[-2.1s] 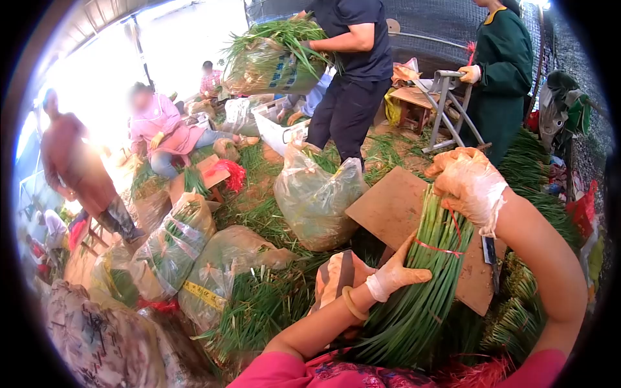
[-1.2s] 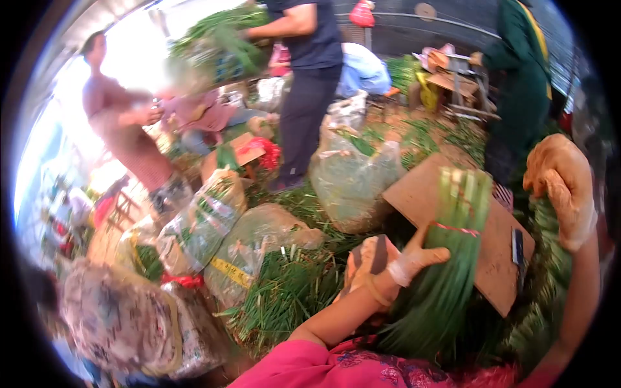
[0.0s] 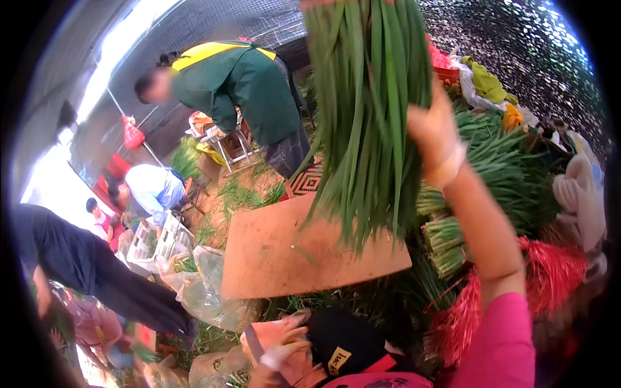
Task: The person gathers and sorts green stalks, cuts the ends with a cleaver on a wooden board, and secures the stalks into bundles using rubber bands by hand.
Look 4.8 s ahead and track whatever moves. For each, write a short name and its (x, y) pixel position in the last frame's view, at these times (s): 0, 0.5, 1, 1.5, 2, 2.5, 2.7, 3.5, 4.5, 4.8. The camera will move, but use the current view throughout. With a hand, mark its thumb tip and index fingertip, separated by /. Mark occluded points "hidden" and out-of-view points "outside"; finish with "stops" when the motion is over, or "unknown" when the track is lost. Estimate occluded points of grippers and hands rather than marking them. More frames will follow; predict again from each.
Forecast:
bundle of green stalks tied with a red band: (369, 97) (425, 119) hidden hidden hidden hidden hidden hidden hidden hidden
left hand: (304, 343)/(307, 329) (225, 327)/(222, 322) outside outside outside outside outside outside outside outside
right hand: (391, 106)/(395, 66) (432, 121)/(418, 111) (420, 121)/(421, 114) (386, 180)/(374, 172) (355, 272)/(349, 263) (344, 284)/(343, 275) (336, 296)/(337, 284) (303, 321)/(303, 311) (259, 349)/(258, 341) outside

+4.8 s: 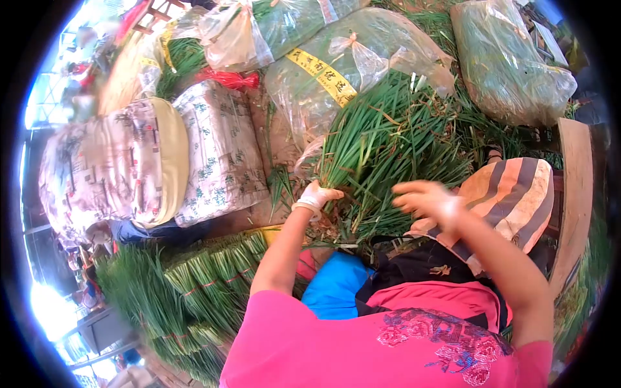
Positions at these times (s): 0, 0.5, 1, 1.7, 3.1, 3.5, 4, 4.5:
large bunch of loose green stalks: (357, 141) (391, 143) (382, 153) (396, 152) hidden hidden (590, 242) (585, 234)
left hand: (345, 190)/(325, 180) (393, 199)/(362, 172) (327, 182)/(320, 173) (336, 188)/(363, 188) unknown
right hand: (406, 201)/(403, 193) (384, 183)/(378, 187) (385, 178)/(381, 181) (388, 178)/(383, 185) unknown

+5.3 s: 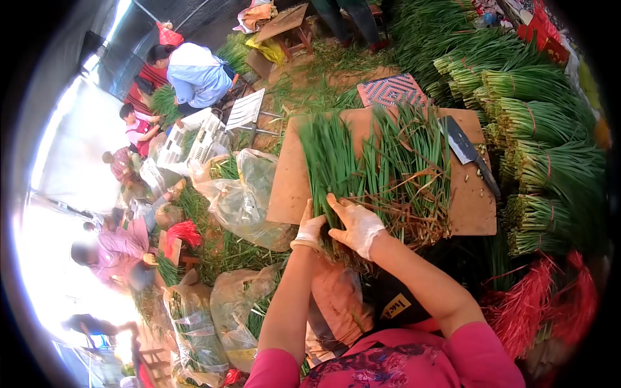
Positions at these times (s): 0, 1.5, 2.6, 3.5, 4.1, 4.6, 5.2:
large bunch of loose green stalks: (338, 179) (333, 181) (341, 185) (328, 189) (179, 111) (269, 145) (264, 160)
small bunch of loose green stalks: (415, 170) (428, 161) (439, 161) (437, 156) stops
left hand: (330, 213)/(319, 193) (358, 199)/(332, 167) (329, 191)/(314, 167) (316, 166)/(312, 160) (216, 162)/(210, 111) (295, 174)/(282, 135) (225, 242)/(228, 225)
right hand: (338, 227)/(339, 191) (406, 205)/(400, 199) (401, 171)/(402, 176) (295, 156)/(306, 155) (170, 149)/(173, 85) (237, 153)/(242, 123) (248, 166)/(258, 145)

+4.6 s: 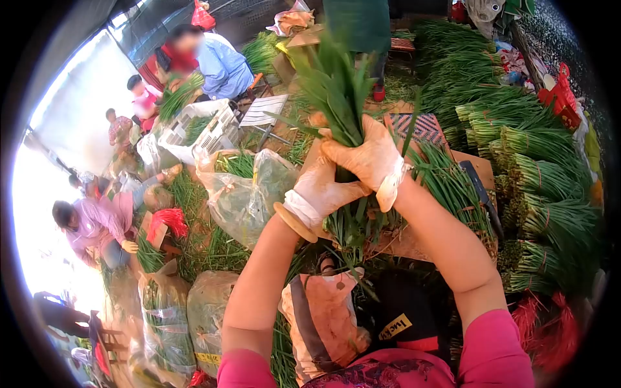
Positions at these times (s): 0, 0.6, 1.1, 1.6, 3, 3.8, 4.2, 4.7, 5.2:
large bunch of loose green stalks: (349, 150) (340, 164) (328, 364) (254, 333) (258, 358) (268, 348) (267, 346) (263, 359) outside
left hand: (366, 186)/(354, 145) (250, 242)/(252, 224) (263, 252)/(286, 235) (254, 342)/(241, 292) (199, 373)/(196, 364) (218, 374)/(221, 366) (223, 373)/(227, 363) (211, 374)/(208, 364) (236, 380)/(232, 376)
right hand: (323, 149)/(327, 120) (326, 166)/(332, 147) outside/(265, 368) (214, 359)/(223, 301) (339, 293)/(336, 292) (328, 327)/(323, 316) (364, 283)/(357, 284) (340, 294)/(324, 301) (292, 309)/(282, 288)

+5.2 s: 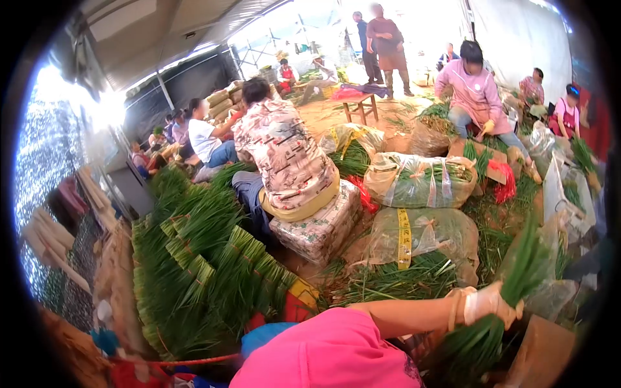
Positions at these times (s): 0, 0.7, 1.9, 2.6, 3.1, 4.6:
large bunch of loose green stalks: (485, 325) (443, 302) (446, 304) (439, 302) (435, 303) (431, 304)
left hand: (508, 308)/(514, 306) (434, 249)/(434, 248) (443, 252)/(446, 248) (432, 247)/(437, 251) (430, 247)/(435, 248) (420, 247)/(426, 248)
right hand: (525, 344)/(529, 333) (432, 374)/(423, 376) (502, 326)/(493, 326) (484, 344)/(501, 329) (490, 368)/(488, 370) (484, 372)/(478, 374)

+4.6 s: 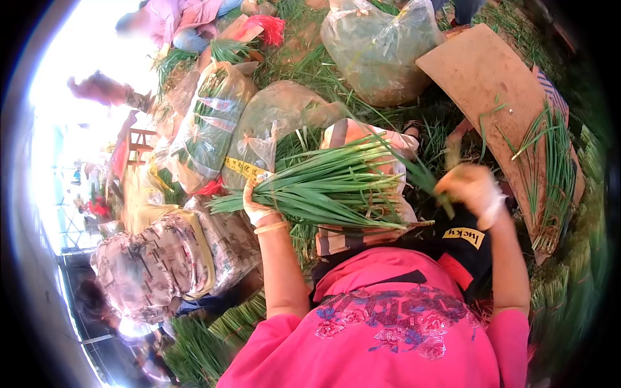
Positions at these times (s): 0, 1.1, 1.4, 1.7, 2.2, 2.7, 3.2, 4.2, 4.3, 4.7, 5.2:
large bunch of loose green stalks: (323, 189) (320, 187) (320, 188) (319, 182) (316, 174) (321, 180) (321, 184) (330, 186) (329, 186) (324, 184) (309, 177)
left hand: (246, 186)/(253, 175) (247, 187)/(251, 181) (246, 172)/(249, 165) (264, 148)/(270, 134) (259, 147)/(258, 121) (256, 161)/(252, 147) (255, 162)/(251, 148) (252, 169)/(255, 162) (252, 167)/(254, 158) (265, 154)/(261, 129) (273, 149)/(270, 123)
right hand: (447, 184)/(443, 188) (516, 112)/(513, 132) (467, 29)/(478, 55) outside/(289, 2) (371, 122)/(351, 133) (464, 170)/(469, 149) (408, 168)/(401, 171) (438, 159)/(434, 154) (411, 160)/(407, 153) (355, 148)/(358, 145) (330, 183)/(317, 173)

